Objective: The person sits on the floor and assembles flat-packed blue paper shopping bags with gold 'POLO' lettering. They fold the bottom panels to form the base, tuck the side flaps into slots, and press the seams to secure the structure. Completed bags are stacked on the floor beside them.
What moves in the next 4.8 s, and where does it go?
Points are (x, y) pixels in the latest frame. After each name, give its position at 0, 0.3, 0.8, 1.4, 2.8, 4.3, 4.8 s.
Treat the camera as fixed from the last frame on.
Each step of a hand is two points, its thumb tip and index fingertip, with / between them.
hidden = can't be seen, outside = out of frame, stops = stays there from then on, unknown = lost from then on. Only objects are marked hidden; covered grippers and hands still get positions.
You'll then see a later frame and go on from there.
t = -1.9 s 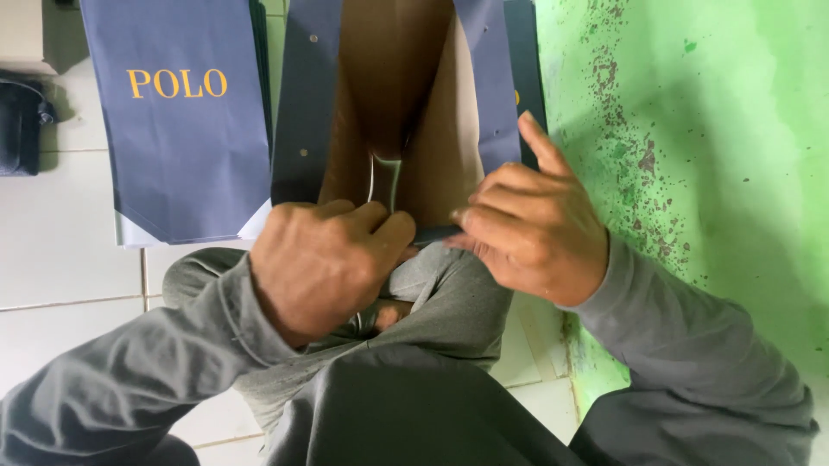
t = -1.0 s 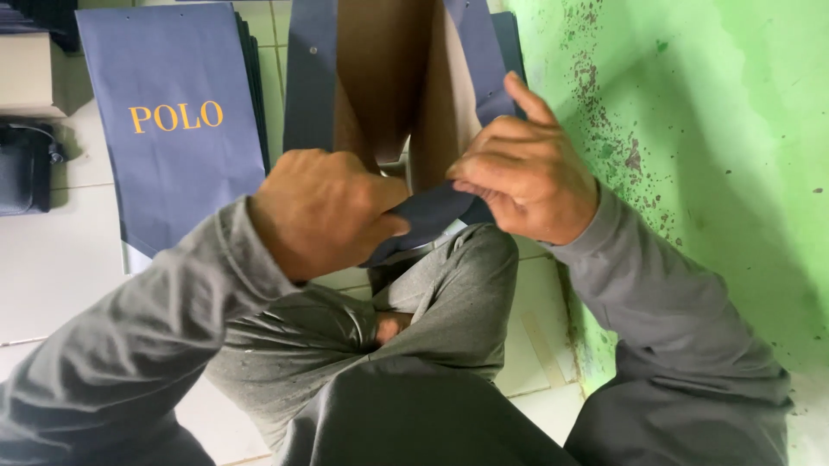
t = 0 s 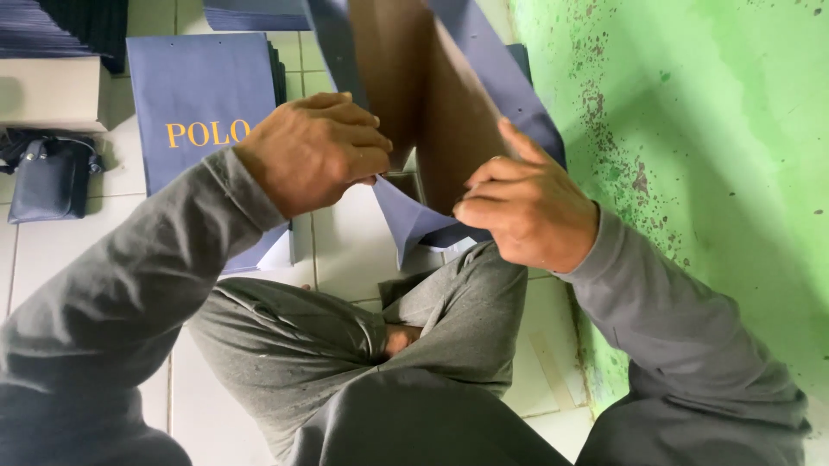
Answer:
blue POLO paper bag: (427, 129) (397, 131) (353, 142) (356, 120) (394, 132) (381, 137) (369, 136)
left hand: (371, 176)/(372, 165) (388, 170)/(385, 159) (344, 165)/(323, 163) (295, 73)/(317, 77) (335, 237)/(366, 183) (331, 232)/(320, 158) (350, 244)/(341, 194)
right hand: (487, 205)/(471, 220) (510, 164)/(497, 166) (466, 139)/(463, 152) (440, 111)/(422, 120) (449, 215)/(421, 136) (445, 210)/(454, 168) (443, 225)/(444, 190)

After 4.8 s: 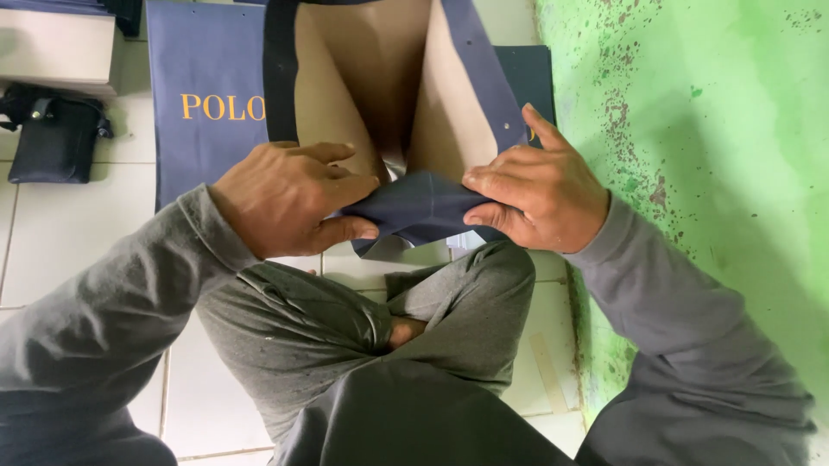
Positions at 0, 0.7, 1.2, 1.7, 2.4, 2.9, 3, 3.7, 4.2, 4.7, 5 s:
blue POLO paper bag: (399, 123) (419, 115) (427, 123) (368, 144) (352, 169) (357, 161) (357, 161) (357, 142) (366, 141) (370, 118) (353, 120)
left hand: (371, 232)/(364, 180) (404, 216)/(390, 210) (361, 210)/(372, 187) (365, 203)/(343, 198) (419, 285)/(357, 239) (423, 268)/(394, 257) (422, 260)/(389, 255) (418, 249)/(412, 254) (391, 224)/(396, 240) (375, 221)/(369, 197) (369, 237)/(348, 229)
right hand: (466, 219)/(470, 184) (447, 210)/(447, 186) (504, 198)/(507, 199) (525, 199)/(529, 192) (491, 232)/(501, 230) (476, 249)/(485, 252) (476, 250)/(491, 260) (472, 247)/(469, 245) (501, 233)/(515, 237) (443, 217)/(454, 223) (432, 207)/(432, 211)

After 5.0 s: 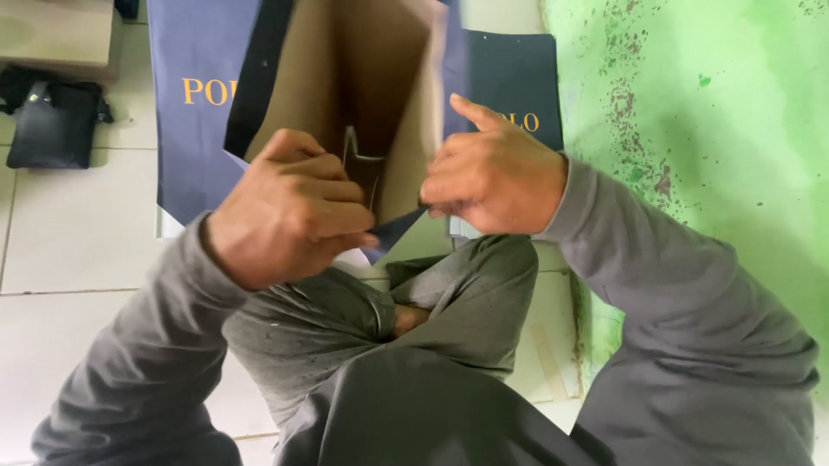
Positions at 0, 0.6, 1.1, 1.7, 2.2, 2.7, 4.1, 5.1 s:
blue POLO paper bag: (356, 116) (416, 154) (403, 142) (386, 113) (380, 121) (392, 112) (403, 110) (407, 139)
left hand: (373, 236)/(352, 228) (363, 215)/(346, 207) (334, 188)/(331, 189) (413, 202)/(411, 182) (344, 190)/(327, 180) (398, 164)/(395, 148) (350, 171)/(282, 74) (327, 136)/(298, 82)
right hand: (437, 204)/(437, 208) (430, 210)/(440, 193) (469, 199)/(484, 204) (474, 206)/(489, 210) (514, 202)/(520, 187) (515, 158)/(500, 144) (503, 127)/(511, 82) (497, 149)/(539, 23)

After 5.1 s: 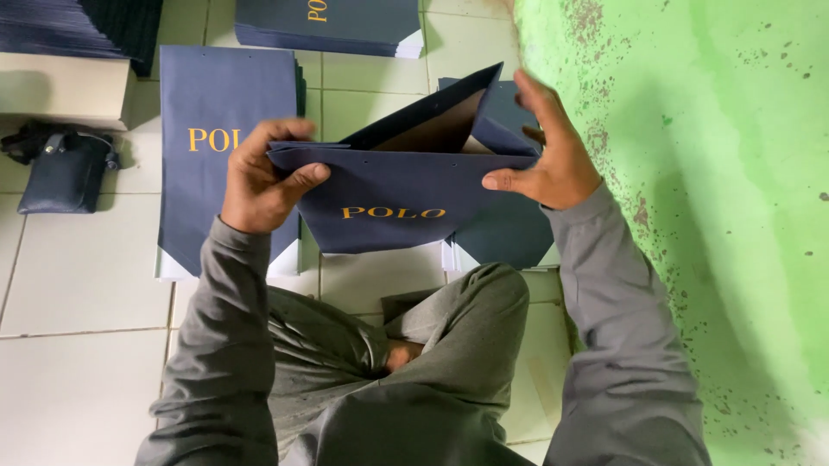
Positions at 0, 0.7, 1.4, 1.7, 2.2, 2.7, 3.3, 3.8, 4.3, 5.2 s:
blue POLO paper bag: (402, 175) (393, 197) (397, 217) (390, 215) (377, 217) (385, 215) (411, 215) (413, 221) (398, 211) (388, 221)
left hand: (329, 172)/(305, 126) (306, 173)/(296, 165) (370, 165)/(356, 179) (357, 168)/(337, 170) (460, 175)/(440, 179) (470, 161)/(442, 167) (491, 159)/(467, 169) (457, 160)/(421, 164) (336, 170)/(275, 182) (376, 180)/(316, 172)
right hand: (485, 183)/(517, 76) (474, 165)/(476, 156) (457, 169)/(476, 171) (480, 165)/(484, 169) (491, 172)/(485, 170) (474, 173)/(476, 173) (526, 148)/(498, 154) (549, 153)/(514, 158) (522, 145)/(521, 114) (444, 192)/(488, 171)

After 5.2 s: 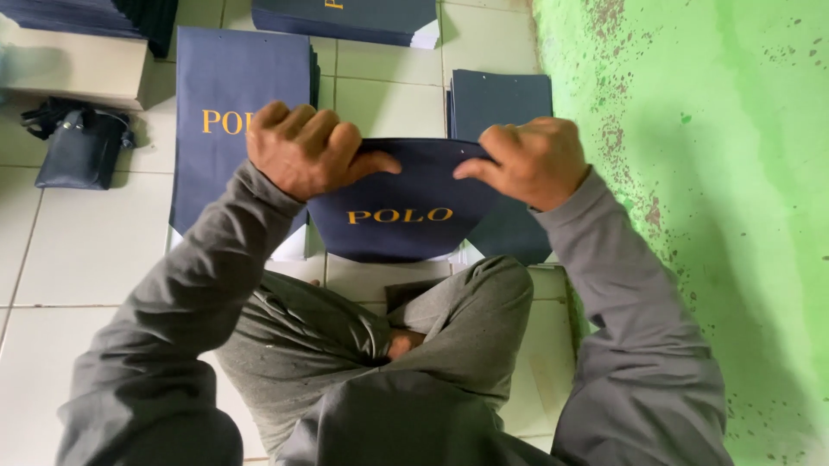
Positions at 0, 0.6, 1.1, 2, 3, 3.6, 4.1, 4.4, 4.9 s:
blue POLO paper bag: (402, 198) (406, 189) (401, 169) (252, 117) (216, 141) (225, 140) (223, 133) (240, 126) (240, 126)
left hand: (391, 156)/(332, 146) (335, 185)/(318, 170) (331, 236)/(321, 235) (213, 209)/(188, 179) (180, 218)/(167, 195) (186, 220)/(171, 196) (222, 210)/(199, 188) (341, 223)/(338, 205) (453, 225)/(443, 213)
right hand: (458, 171)/(502, 151) (469, 190)/(477, 179) (435, 231)/(441, 225) (332, 161)/(338, 156) (282, 219)/(302, 192) (279, 223)/(304, 194) (317, 245)/(322, 219) (402, 248)/(409, 230) (528, 253)/(538, 256)

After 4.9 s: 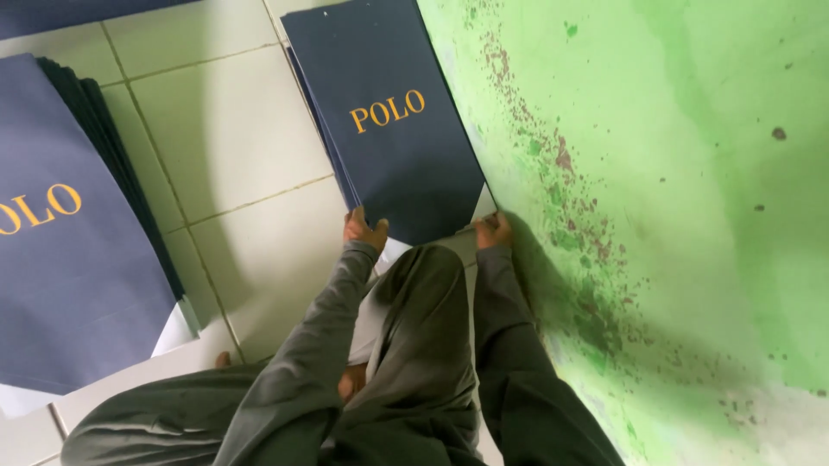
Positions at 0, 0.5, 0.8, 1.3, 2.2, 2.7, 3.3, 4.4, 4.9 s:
blue POLO paper bag: (390, 122) (390, 122) (390, 122) (390, 122) (389, 128) (385, 132) (385, 149) (138, 216) (207, 270)
left hand: (383, 221)/(368, 209) (385, 223)/(361, 212) (387, 223)/(362, 210) (380, 220)/(362, 211) (379, 235)/(353, 208) (370, 221)/(349, 204) (354, 232)/(340, 213) (135, 344)/(91, 337) (112, 404)/(84, 407)
right hand: (478, 215)/(489, 213) (486, 213)/(501, 212) (482, 212)/(502, 211) (485, 213)/(499, 216) (480, 208)/(494, 208) (470, 208)/(492, 207) (456, 215)/(469, 204) (329, 282)/(333, 266) (313, 273)/(313, 247)

